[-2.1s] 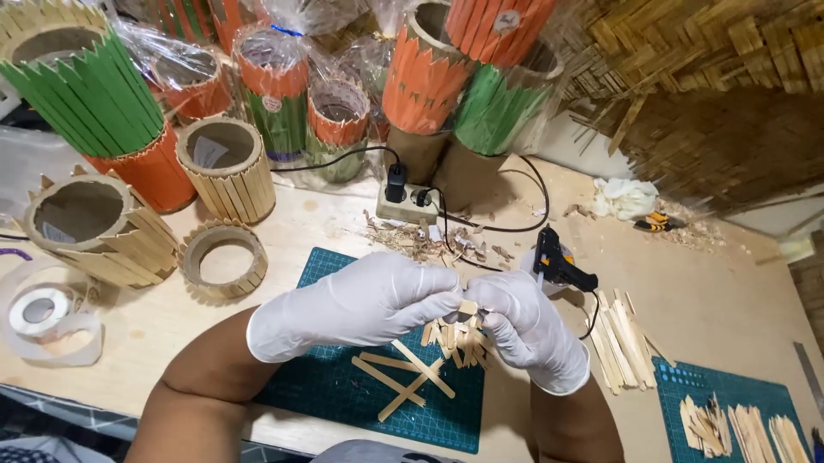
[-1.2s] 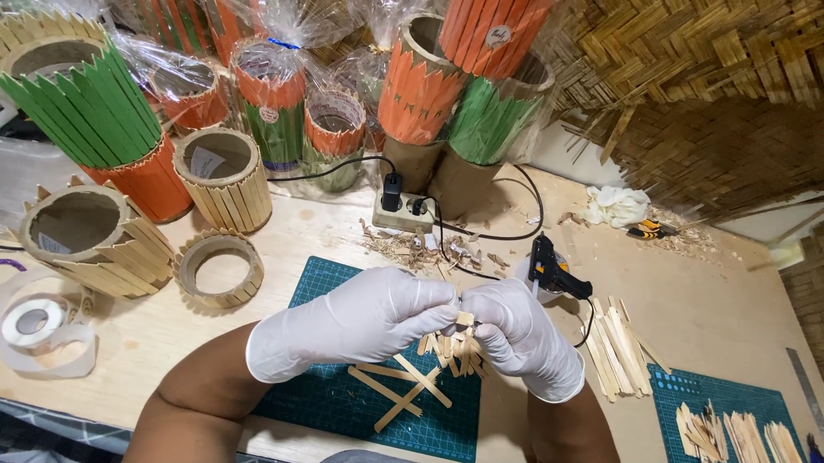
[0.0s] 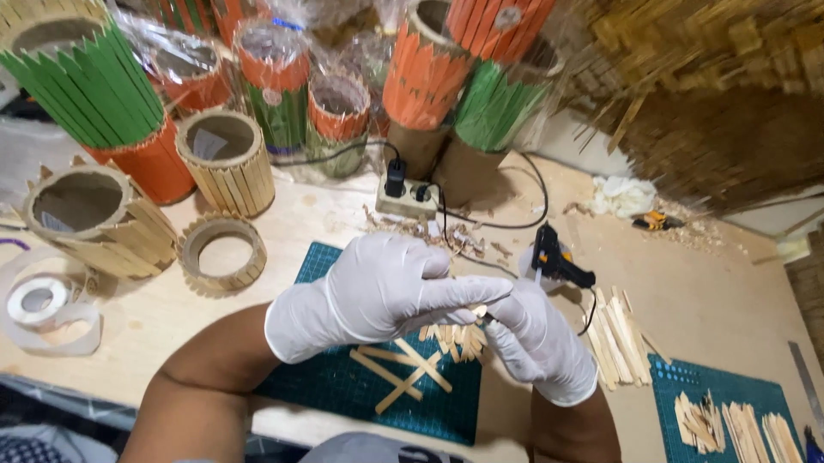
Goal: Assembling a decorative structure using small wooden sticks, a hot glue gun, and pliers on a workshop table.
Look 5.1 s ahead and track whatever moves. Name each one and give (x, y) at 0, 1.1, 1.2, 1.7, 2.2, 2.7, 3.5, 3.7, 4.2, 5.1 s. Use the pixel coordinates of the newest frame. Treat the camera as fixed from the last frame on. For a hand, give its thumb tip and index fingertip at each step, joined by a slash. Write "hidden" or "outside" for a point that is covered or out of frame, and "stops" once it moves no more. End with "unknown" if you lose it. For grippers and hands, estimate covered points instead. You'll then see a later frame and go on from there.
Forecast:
small wooden craft stick: (478, 311) (465, 309) (466, 309) (467, 300) (471, 299) (478, 298) (470, 286) (470, 287) (471, 278) (468, 293)
left hand: (468, 310)/(502, 283) (464, 307)/(495, 274) (465, 307)/(498, 275) (465, 294)/(496, 265) (464, 297)/(499, 268) (476, 303)/(507, 262) (463, 290)/(491, 250) (455, 284)/(495, 252) (467, 284)/(488, 246) (462, 295)/(496, 261)
right hand: (504, 333)/(489, 309) (489, 322)/(479, 314) (486, 320)/(466, 306) (483, 314)/(474, 297) (483, 307)/(467, 296) (493, 307)/(477, 301) (477, 294)/(462, 288) (477, 293)/(459, 280) (489, 291)/(485, 263) (474, 308)/(454, 304)

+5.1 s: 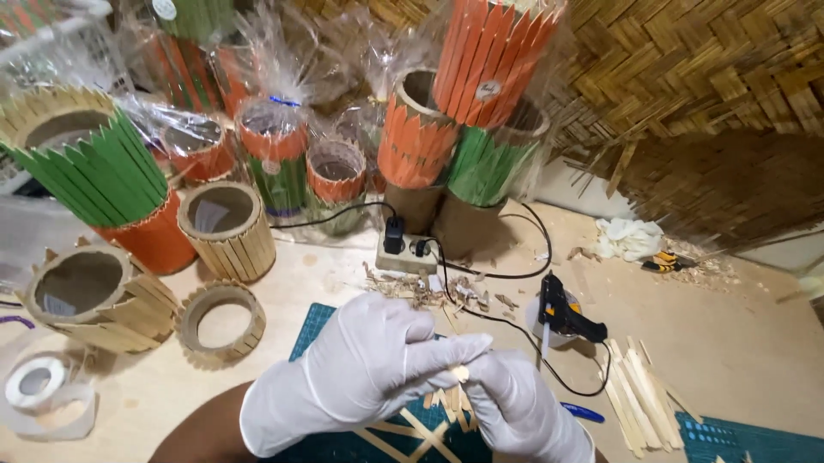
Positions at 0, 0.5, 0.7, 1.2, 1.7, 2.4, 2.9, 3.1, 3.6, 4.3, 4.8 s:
small wooden craft stick: (460, 373) (463, 379) (462, 382) (464, 383) (455, 349) (457, 354) (459, 366) (453, 344) (459, 356) stops
small metal cutting pliers: hidden hidden (474, 391) (478, 392) (468, 366) (470, 373) (476, 371) stops
left hand: (454, 374)/(486, 338) (458, 377)/(489, 341) (457, 378)/(487, 346) (458, 384)/(489, 349) (446, 334)/(469, 311) (435, 330)/(474, 318) (455, 345)/(481, 328) (454, 347)/(471, 306) (456, 360)/(478, 320) stops
right hand: (468, 386)/(448, 381) (469, 388)/(446, 379) (475, 393)/(448, 386) (482, 389)/(456, 379) (496, 380)/(463, 345) (482, 368)/(458, 352) (487, 369)/(469, 329) (490, 365)/(461, 348) (483, 363)/(454, 348) (488, 371)/(463, 349) (483, 372)/(456, 370)

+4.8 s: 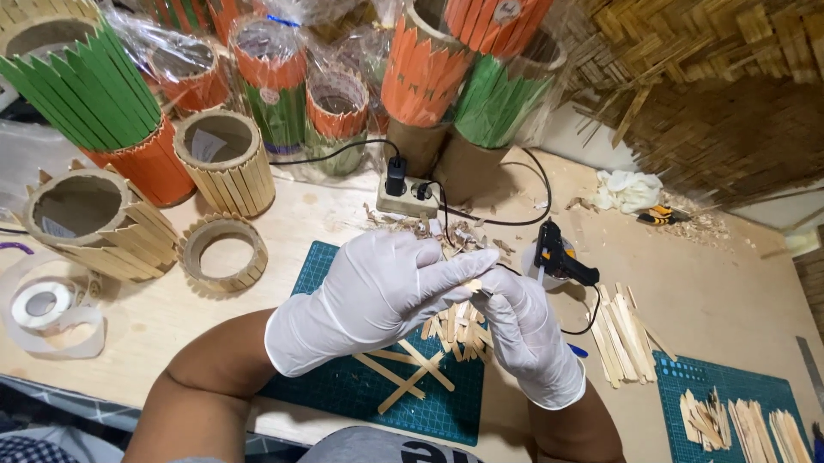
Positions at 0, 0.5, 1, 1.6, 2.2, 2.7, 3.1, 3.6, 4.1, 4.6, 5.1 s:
small wooden craft stick: (472, 284) (473, 290) (474, 293) (477, 300) (479, 304) (481, 302) (475, 299) (471, 305) (474, 307) (468, 300) (469, 299)
small metal cutting pliers: (483, 295) (480, 301) (481, 303) (485, 309) (486, 313) (487, 311) (517, 345) (503, 332) (490, 320) (479, 309) (479, 308)
left hand: (466, 292)/(490, 249) (467, 296)/(490, 253) (464, 293)/(492, 257) (470, 302)/(495, 261) (473, 308)/(498, 268) (476, 307)/(500, 266) (472, 298)/(498, 263) (471, 306)/(501, 268) (469, 310)/(503, 277) (465, 302)/(496, 268) (465, 303)/(497, 269)
right hand: (490, 297)/(463, 297) (493, 303)/(455, 303) (492, 307)/(458, 308) (495, 313)/(460, 311) (492, 315)/(469, 320) (495, 312)/(457, 306) (526, 314)/(495, 299) (494, 316)/(484, 302) (491, 318)/(483, 287) (485, 309)/(466, 292) (485, 308)/(468, 278)

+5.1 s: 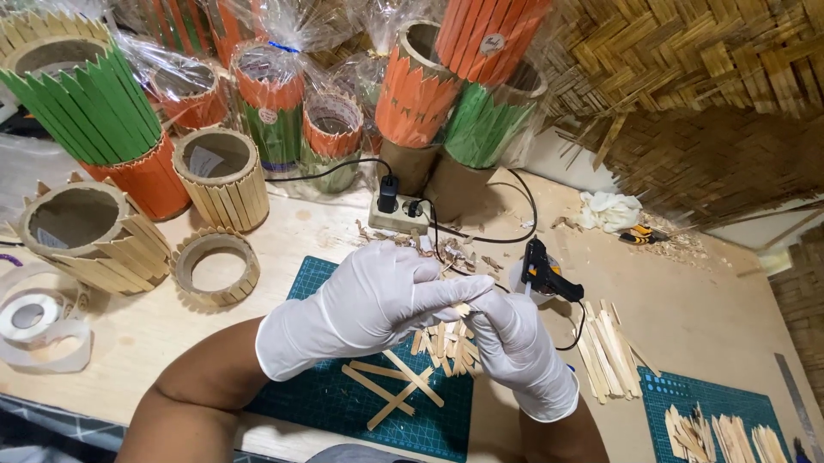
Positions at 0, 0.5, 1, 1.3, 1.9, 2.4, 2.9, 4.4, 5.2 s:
left hand: (457, 312)/(487, 280) (443, 300)/(439, 294) (455, 309)/(486, 282) (451, 313)/(485, 288) (453, 317)/(485, 289) (454, 320)/(484, 294) (453, 315)/(484, 286) (446, 311)/(483, 289) (456, 291)/(475, 260)
right hand: (475, 318)/(459, 289) (472, 316)/(457, 310) (470, 316)/(449, 292) (469, 320)/(446, 302) (469, 324)/(454, 304) (474, 329)/(451, 297) (469, 325)/(460, 297) (466, 321)/(443, 310) (486, 314)/(458, 295)

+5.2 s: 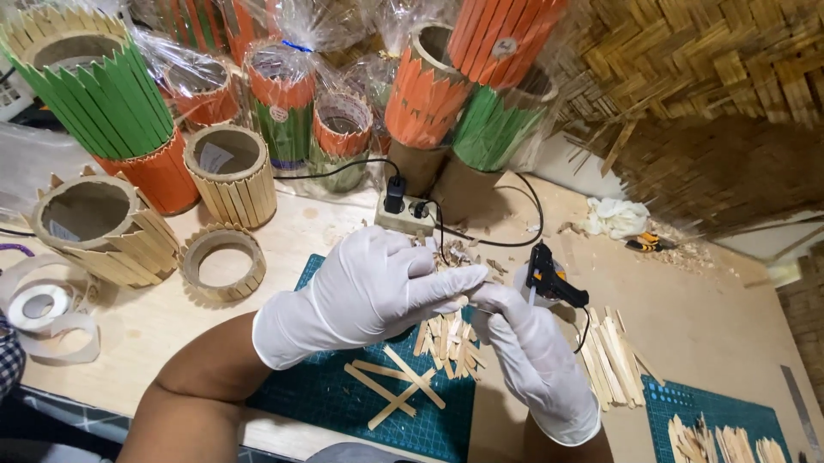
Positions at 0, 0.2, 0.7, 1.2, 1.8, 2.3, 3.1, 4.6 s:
left hand: (463, 294)/(484, 264) (450, 277)/(485, 269) (443, 270)/(488, 274) (448, 282)/(487, 277) (451, 280)/(484, 271) (465, 297)/(489, 268) (464, 310)/(489, 277) (465, 313)/(490, 277)
right hand: (493, 317)/(465, 297) (484, 318)/(462, 285) (482, 319)/(462, 285) (491, 303)/(465, 279) (482, 321)/(468, 286) (485, 314)/(465, 303) (494, 318)/(472, 281) (490, 317)/(458, 301)

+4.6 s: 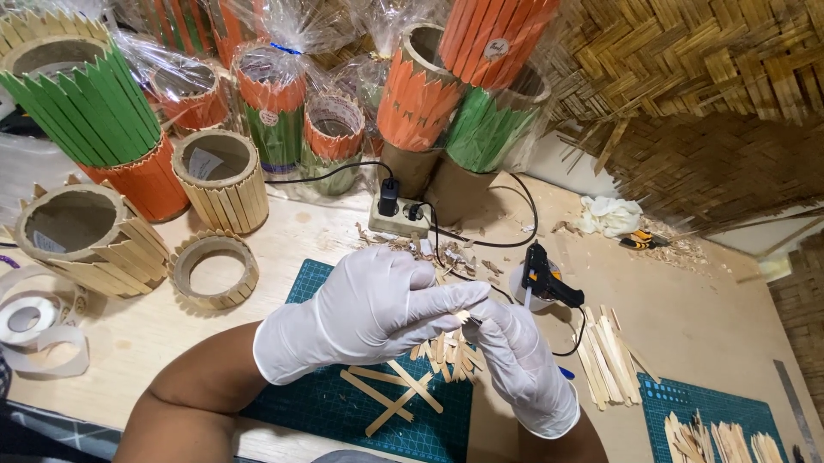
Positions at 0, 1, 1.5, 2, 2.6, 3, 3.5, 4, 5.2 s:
right hand: (485, 323)/(453, 307) (479, 326)/(448, 314) (479, 325)/(439, 322) (479, 330)/(440, 321) (492, 335)/(470, 333) (479, 330)/(454, 313) (475, 331)/(458, 305) (475, 330)/(452, 294) (472, 331)/(464, 305)

